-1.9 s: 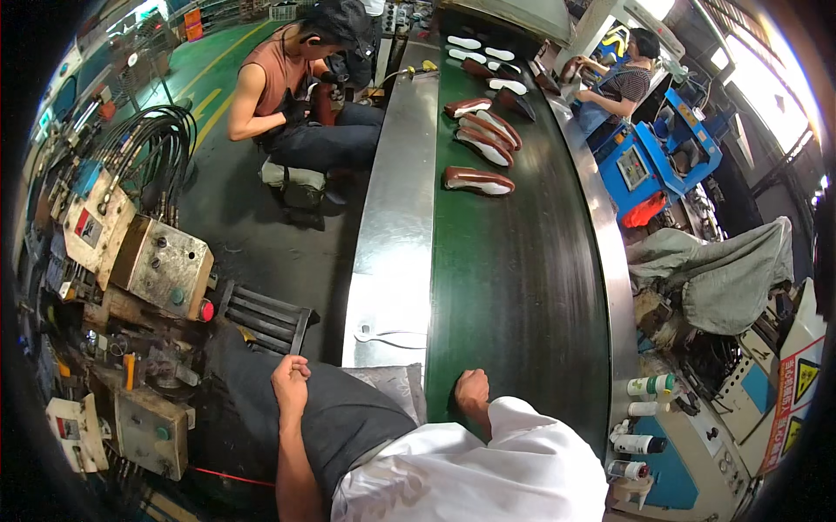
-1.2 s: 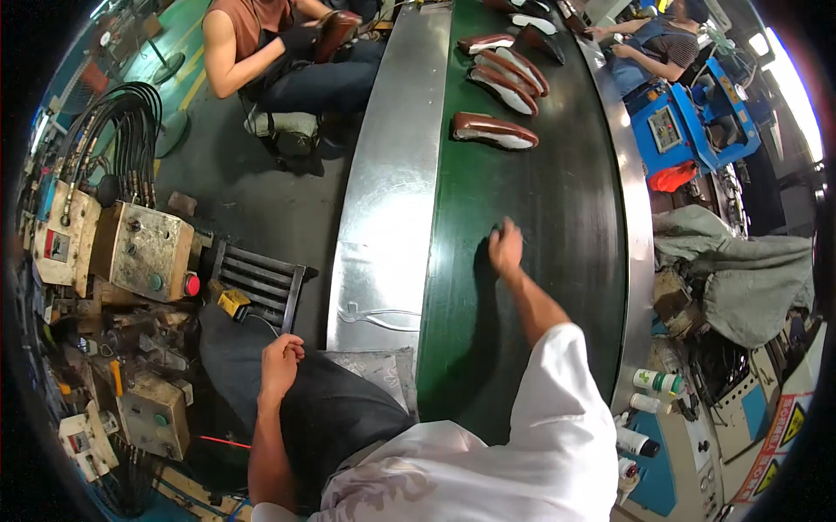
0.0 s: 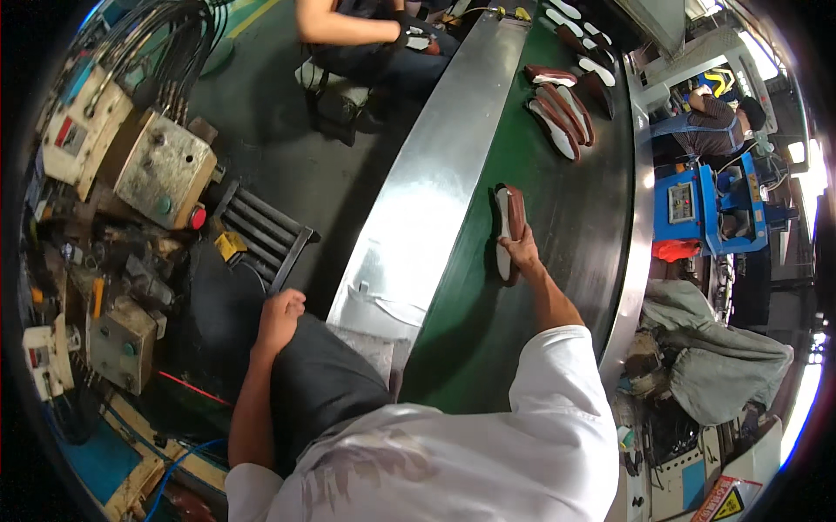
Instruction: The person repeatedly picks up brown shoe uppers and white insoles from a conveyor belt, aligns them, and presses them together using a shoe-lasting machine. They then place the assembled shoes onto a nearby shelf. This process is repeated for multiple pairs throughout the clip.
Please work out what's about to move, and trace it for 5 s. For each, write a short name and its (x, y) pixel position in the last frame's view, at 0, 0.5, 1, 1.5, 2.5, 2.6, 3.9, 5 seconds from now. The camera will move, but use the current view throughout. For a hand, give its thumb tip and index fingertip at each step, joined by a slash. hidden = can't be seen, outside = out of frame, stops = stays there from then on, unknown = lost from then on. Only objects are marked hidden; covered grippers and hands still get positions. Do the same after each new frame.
brown leather shoe with white insole: (509, 231) (334, 291) (203, 399) (214, 397) (206, 356) (211, 354) (51, 283) (38, 258)
left hand: (292, 303)/(299, 299) (268, 261)/(257, 228) (239, 432)/(178, 391) (249, 406)/(206, 378) (187, 317)/(175, 298) (193, 316)/(183, 298) (72, 400)/(68, 400) (73, 416)/(70, 411)
right hand: (499, 240)/(524, 224) (345, 299)/(357, 255) (235, 372)/(209, 309) (224, 324)/(216, 337) (259, 385)/(218, 346) (264, 383)/(223, 353) (84, 293)/(64, 274) (62, 278)/(43, 253)

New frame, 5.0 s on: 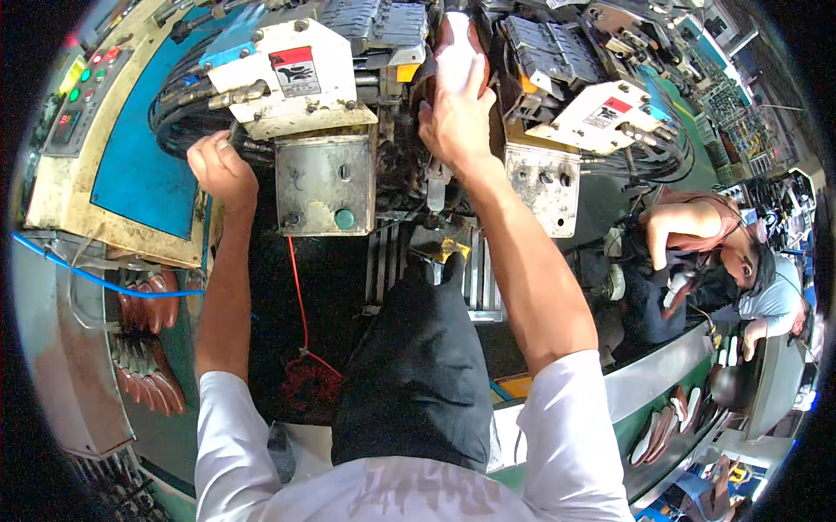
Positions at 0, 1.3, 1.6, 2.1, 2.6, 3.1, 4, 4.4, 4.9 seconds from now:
brown leather shoe with white insole: (457, 65) (458, 69) (458, 69) (458, 69) (458, 69) (458, 69) (458, 69) (458, 69) (452, 150)
left hand: (219, 142)/(220, 132) (216, 139)/(217, 131) (215, 140)/(216, 134) (218, 139)/(220, 134) (219, 141)/(219, 136) (222, 139)/(224, 134) (245, 130)/(239, 132) (252, 183)/(253, 178) (431, 124)/(441, 119)
right hand: (422, 105)/(444, 61) (434, 302)/(444, 285) (432, 298)/(442, 283) (434, 298)/(445, 285) (434, 298)/(446, 286) (437, 299)/(448, 287) (454, 288)/(463, 272) (443, 296)/(454, 277) (447, 300)/(458, 286)

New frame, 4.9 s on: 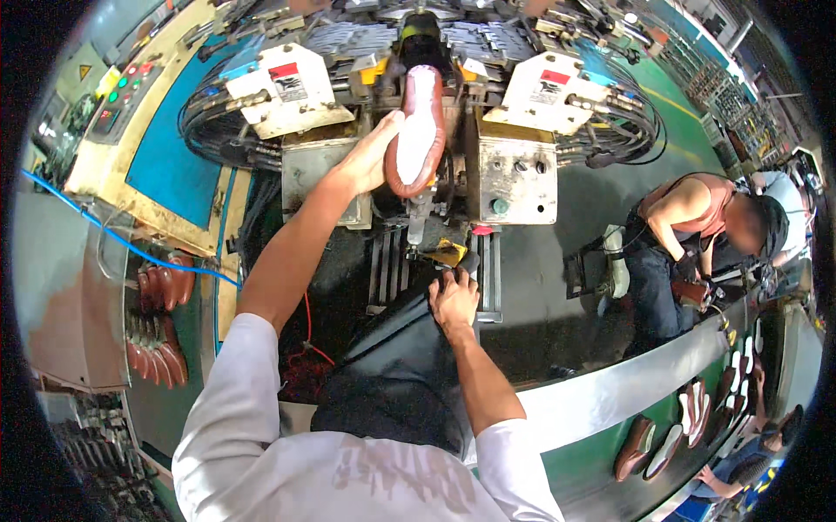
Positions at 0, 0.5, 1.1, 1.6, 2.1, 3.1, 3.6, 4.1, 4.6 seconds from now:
brown leather shoe with white insole: (417, 133) (366, 172) (214, 343) (188, 350) (183, 343) stops
brown leather shoe with white insole: (634, 448) (634, 448) (634, 448) (634, 448) (634, 448) (634, 448) (638, 464) (626, 471) (560, 467)
left hand: (402, 116)/(415, 114) (354, 187)/(358, 142) (224, 339)/(198, 328) (210, 366)/(198, 338) (212, 345)/(211, 342) (484, 385)/(491, 379) (475, 383)/(482, 378) (480, 383)/(487, 377) (542, 382)/(558, 362)
right hand: (436, 285)/(448, 274) (440, 282)/(451, 267) (447, 276)/(457, 262) (452, 274)/(463, 258) (450, 274)/(462, 256) (475, 518)/outside (611, 460)/(629, 466) (592, 458)/(597, 466) (559, 438)/(544, 420)

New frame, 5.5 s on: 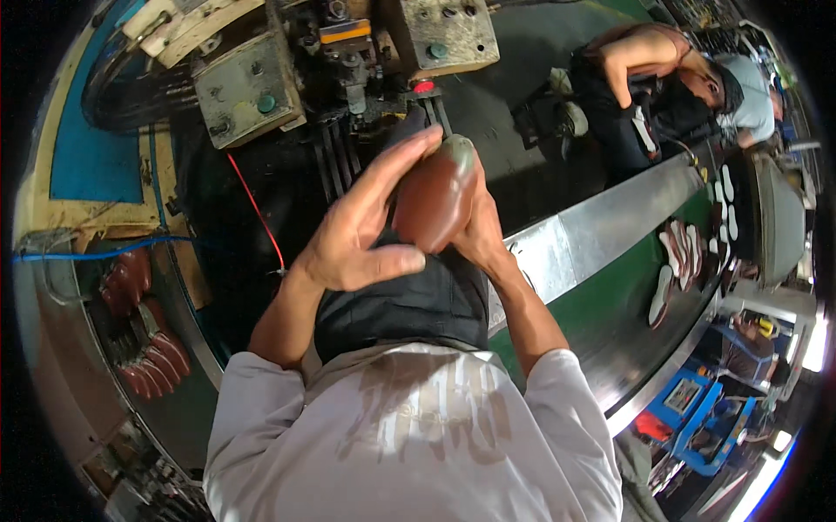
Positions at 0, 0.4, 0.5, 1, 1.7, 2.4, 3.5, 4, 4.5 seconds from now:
brown leather shoe with white insole: (435, 196) (444, 214) (447, 214) (445, 212) (438, 179) (429, 150) outside outside outside
left hand: (424, 249)/(422, 140) (448, 269)/(456, 178) (445, 261)/(462, 186) (436, 256)/(454, 207) (428, 147)/(414, 123) (367, 113)/(370, 110) (163, 71)/(164, 57) (154, 79)/(159, 64) (150, 87)/(155, 73)
right hand: (425, 208)/(466, 146) (412, 220)/(452, 169) (412, 220)/(452, 169) (418, 210)/(443, 174) (422, 254)/(428, 200) (435, 239)/(428, 199) (329, 46)/outside outside outside

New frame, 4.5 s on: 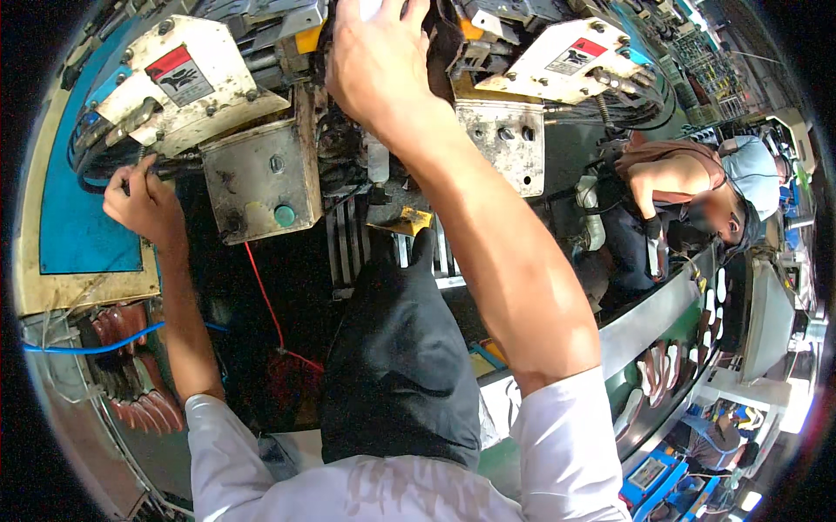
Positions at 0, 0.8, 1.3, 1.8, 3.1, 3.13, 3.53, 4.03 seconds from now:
left hand: (145, 171)/(150, 153) (145, 163)/(148, 147) (145, 162)/(148, 147) (148, 162)/(149, 143) (153, 157)/(153, 165) (157, 155)/(156, 162) (175, 153)/(169, 147) (258, 182)/(262, 166)
right hand: (344, 41)/outside (393, 292)/(403, 265) (391, 282)/(401, 259) (397, 280)/(406, 261) (407, 276)/(421, 261) (408, 276)/(420, 258) (413, 268)/(422, 247) (409, 278)/(421, 251)

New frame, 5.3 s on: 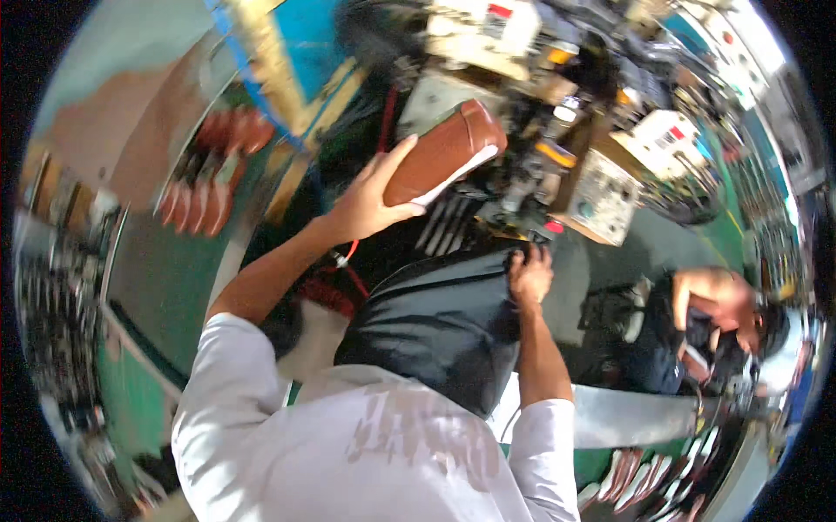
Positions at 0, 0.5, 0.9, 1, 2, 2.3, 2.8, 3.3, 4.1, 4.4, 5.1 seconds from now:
brown leather shoe with white insole: (444, 157) (209, 257) (181, 273) stops
brown leather shoe with white insole: (579, 505) (579, 505) (579, 505) (579, 505) (579, 505) (579, 505) (565, 509) (555, 502) (524, 290) (480, 285) (475, 283)
left hand: (415, 210)/(411, 145) (226, 259)/(196, 240) (191, 300)/(187, 271) (185, 298)/(183, 268) (451, 267)/(466, 256) (515, 367)/(524, 366) (508, 351)/(515, 352) (511, 353)/(517, 354) (525, 284)/(525, 259) (464, 264)/(473, 246) (495, 253)/(510, 230)
right hand: (519, 254)/(534, 241) (524, 249)/(538, 239) (527, 253)/(541, 241) (528, 255)/(542, 242) (539, 302)/(551, 290) (519, 467)/(530, 469) (527, 521)/outside (533, 498)/(541, 509) (533, 313)/(535, 303) (500, 311)/(499, 302) (477, 266)/(510, 243)

